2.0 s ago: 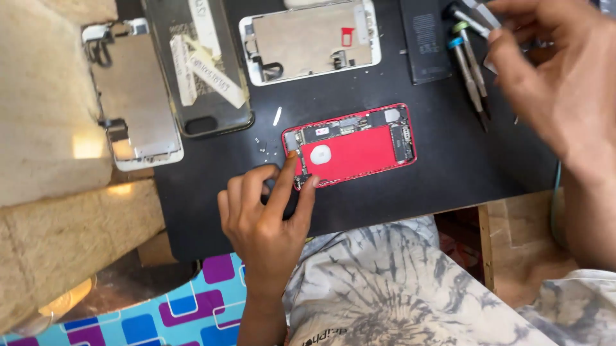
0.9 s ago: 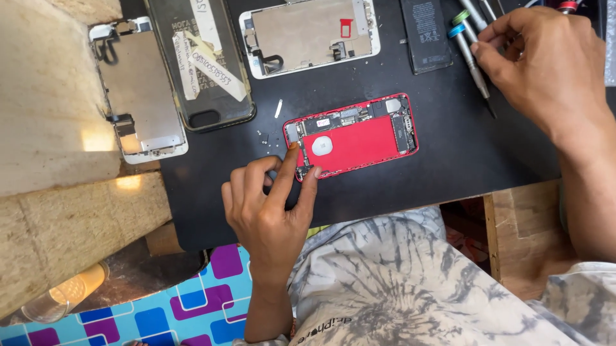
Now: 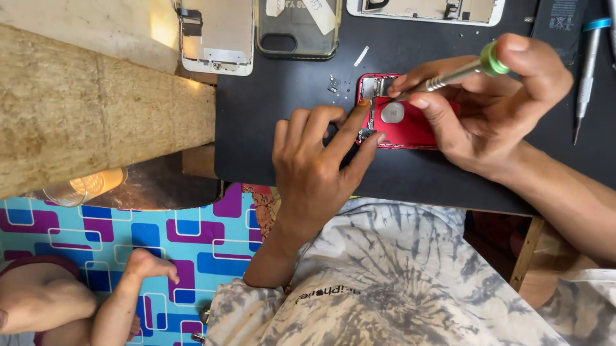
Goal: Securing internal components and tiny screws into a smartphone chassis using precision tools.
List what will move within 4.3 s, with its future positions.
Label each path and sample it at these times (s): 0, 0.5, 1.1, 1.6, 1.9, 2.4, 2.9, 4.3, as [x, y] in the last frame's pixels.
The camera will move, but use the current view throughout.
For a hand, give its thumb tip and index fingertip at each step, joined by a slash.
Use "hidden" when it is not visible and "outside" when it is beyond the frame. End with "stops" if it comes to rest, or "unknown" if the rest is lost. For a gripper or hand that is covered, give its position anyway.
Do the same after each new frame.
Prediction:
green-capped precision screwdriver: [445, 80] [428, 74] [425, 76] [417, 78] [415, 80] [405, 92] stops
right hand: [421, 95]/[502, 52] [410, 91]/[484, 45] [409, 95]/[479, 49] [406, 93]/[464, 50] [401, 102]/[459, 52] [395, 104]/[437, 71] [395, 113]/[438, 69] [384, 110]/[437, 71]

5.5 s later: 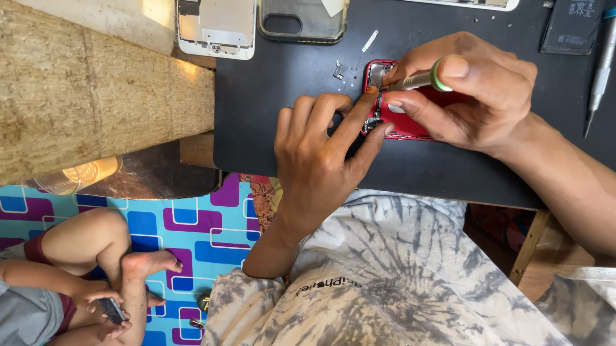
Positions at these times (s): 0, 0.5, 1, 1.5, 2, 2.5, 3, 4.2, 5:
green-capped precision screwdriver: [416, 82] [416, 79] [438, 67] [421, 74] [503, 7] [569, 2] outside outside outside
left hand: [387, 122]/[375, 93] [387, 122]/[374, 91] [388, 121]/[375, 91] [389, 120]/[375, 92] [398, 125]/[381, 102] [414, 138]/[386, 99] [422, 134]/[403, 72] [433, 142]/[395, 64] [435, 125]/[390, 65]
right hand: [393, 100]/[444, 60] [395, 100]/[449, 57] [405, 90]/[503, 33] [403, 91]/[462, 49] outside/[488, 21] outside/[609, 0] outside outside outside

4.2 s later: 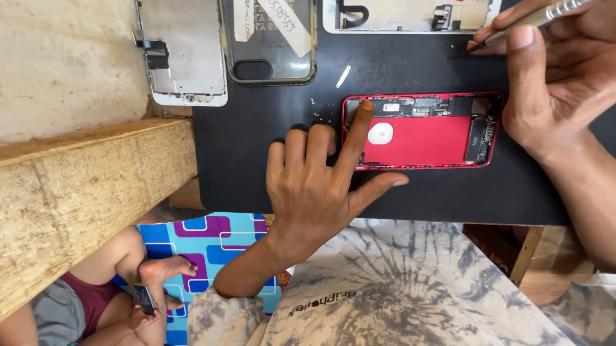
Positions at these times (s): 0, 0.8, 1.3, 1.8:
green-capped precision screwdriver: [539, 17] [542, 14] [546, 3] outside
left hand: [410, 179]/[365, 106] [409, 167]/[361, 106] [403, 169]/[364, 103] [400, 169]/[364, 105]
right hand: [525, 19]/[504, 25] [522, 17]/[504, 25] [530, 15]/outside [527, 12]/outside

